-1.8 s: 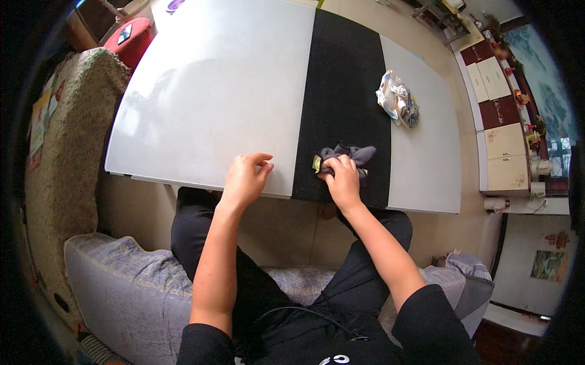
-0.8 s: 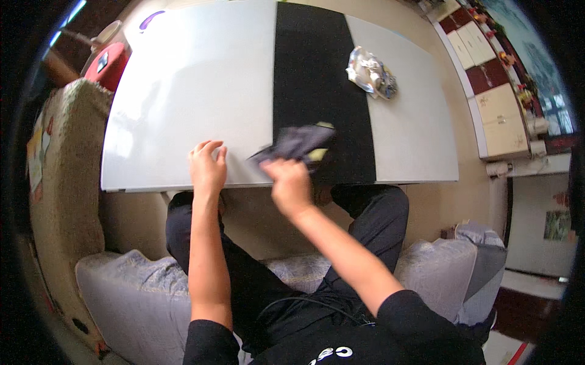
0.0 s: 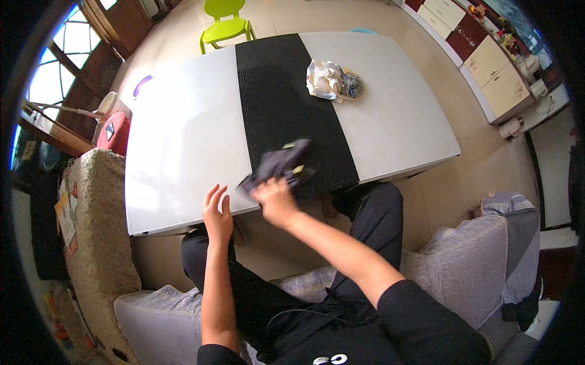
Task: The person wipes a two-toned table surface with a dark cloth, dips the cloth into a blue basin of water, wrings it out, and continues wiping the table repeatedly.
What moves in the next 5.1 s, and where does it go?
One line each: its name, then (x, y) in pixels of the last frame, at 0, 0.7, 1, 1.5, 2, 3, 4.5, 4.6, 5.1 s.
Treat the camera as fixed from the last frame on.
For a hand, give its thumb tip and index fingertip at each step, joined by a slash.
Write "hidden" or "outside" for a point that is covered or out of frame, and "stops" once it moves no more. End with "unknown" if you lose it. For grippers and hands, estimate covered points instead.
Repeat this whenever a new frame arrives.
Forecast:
dark grey cleaning cloth: (280, 167) (366, 150) (280, 170) (409, 126) (415, 135) (373, 83) (363, 53) (363, 56) (385, 63)
left hand: (226, 195)/(225, 187) (225, 255)/(233, 245) (250, 264)/(255, 252) (288, 204)/(294, 202) (405, 148)/(404, 140) (383, 89)/(373, 75) (373, 53)/(360, 49) (372, 55)/(359, 53) (390, 60)/(382, 59)
right hand: (265, 197)/(256, 193) (340, 164)/(333, 159) (280, 202)/(264, 199) (387, 128)/(384, 125) (418, 152)/(408, 141) (490, 151)/(486, 150) (443, 46)/(441, 48) (440, 44)/(438, 46) (411, 18)/(410, 21)

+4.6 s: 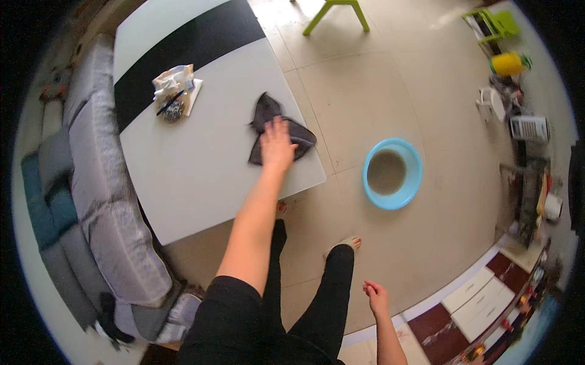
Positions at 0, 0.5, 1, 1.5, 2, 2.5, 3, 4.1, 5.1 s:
dark grey cleaning cloth: (279, 133) (284, 170) (283, 166) (409, 180) (389, 174) (386, 171) (393, 166) (387, 168) (391, 170)
left hand: (292, 150)/(282, 128) (297, 182)/(292, 167) (301, 170)/(297, 167) (407, 191)/(400, 183) (387, 170)/(381, 171) (382, 162)/(375, 161) (403, 164)/(399, 168) (383, 164)/(376, 159) (396, 165)/(389, 167)
right hand: (369, 288)/(365, 283) (423, 244)/(418, 240) (418, 211)/(412, 209) (411, 166)/(415, 172) (391, 162)/(387, 169) (388, 162)/(384, 166) (395, 159)/(392, 165) (395, 160)/(390, 165) (386, 180)/(383, 175)

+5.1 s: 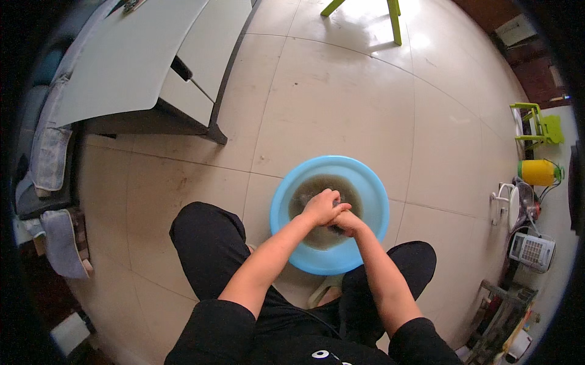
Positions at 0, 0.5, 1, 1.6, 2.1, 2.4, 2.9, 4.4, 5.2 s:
dark grey cleaning cloth: (336, 212) (327, 207) (329, 207) (333, 206) (368, 214) (486, 236) hidden outside outside
left hand: (346, 207)/(335, 205) (332, 195)/(328, 200) (334, 195)/(326, 205) (330, 205)/(336, 191) (355, 225)/(358, 202) (491, 279)/(513, 214) unknown
right hand: (322, 222)/(321, 214) (318, 212)/(322, 205) (313, 215)/(316, 209) (331, 216)/(333, 211) (389, 220)/(378, 212) (529, 244)/(539, 214) unknown

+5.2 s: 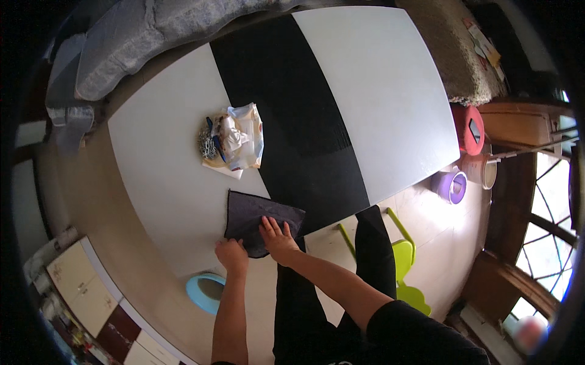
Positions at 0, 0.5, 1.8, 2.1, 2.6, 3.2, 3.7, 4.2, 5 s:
dark grey cleaning cloth: (261, 221) (380, 156) (360, 179) (369, 179) (359, 188) (420, 160) (391, 165) (364, 168) (397, 154)
left hand: (242, 244)/(235, 237) (362, 179)/(360, 160) (349, 184)/(346, 170) (355, 187)/(361, 173) (341, 202)/(336, 189) (406, 170)/(408, 155) (380, 175)/(380, 161) (337, 183)/(334, 173) (351, 183)/(352, 176)
right hand: (269, 244)/(263, 224) (381, 173)/(375, 151) (358, 180)/(355, 169) (369, 186)/(367, 173) (358, 198)/(354, 183) (405, 169)/(409, 153) (382, 177)/(392, 157) (343, 182)/(354, 158) (378, 157)/(389, 140)

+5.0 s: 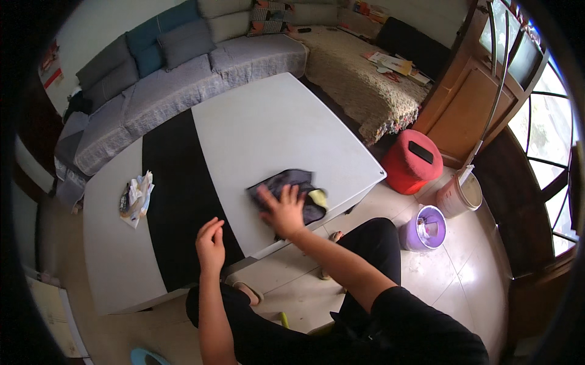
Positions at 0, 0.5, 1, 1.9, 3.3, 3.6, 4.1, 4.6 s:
dark grey cleaning cloth: (289, 197) (357, 168) (371, 170) (309, 195) (369, 167) (336, 192) (353, 179) (370, 170)
left hand: (220, 229)/(222, 222) (213, 215)/(214, 209) (219, 211)/(220, 206) (232, 208)/(234, 204) (223, 211)/(225, 208) (214, 217)/(215, 213) (210, 217)/(211, 214) (222, 213)/(223, 211)
right hand: (271, 209)/(275, 185) (333, 173)/(346, 161) (362, 178)/(363, 173) (297, 217)/(296, 205) (357, 170)/(359, 159) (322, 208)/(316, 192) (334, 194)/(334, 178) (358, 175)/(362, 161)

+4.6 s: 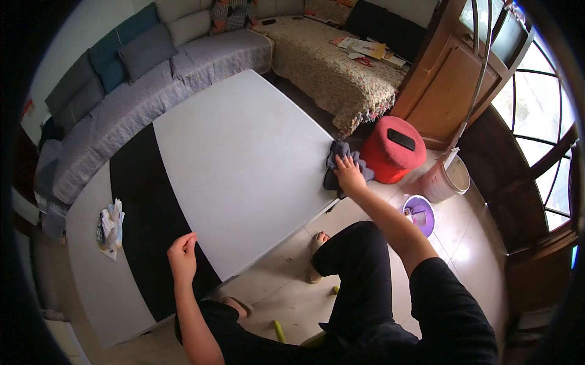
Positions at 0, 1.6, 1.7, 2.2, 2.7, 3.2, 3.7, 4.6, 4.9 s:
dark grey cleaning cloth: (346, 168) (314, 154) (320, 149) (273, 171) (222, 190) (198, 189) (186, 218) (308, 185) (220, 260)
left hand: (191, 238)/(192, 235) (188, 242)/(189, 238) (187, 243)/(188, 238) (175, 250)/(175, 246) (168, 255)/(168, 250) (158, 265)/(159, 260) (148, 273)/(148, 270) (145, 269)/(147, 264) (161, 267)/(161, 263)
right hand: (332, 174)/(336, 159) (292, 167)/(294, 152) (297, 163)/(299, 147) (264, 183)/(262, 165) (211, 214)/(203, 196) (191, 215)/(180, 202) (189, 247)/(175, 236) (299, 205)/(294, 192) (233, 292)/(221, 282)

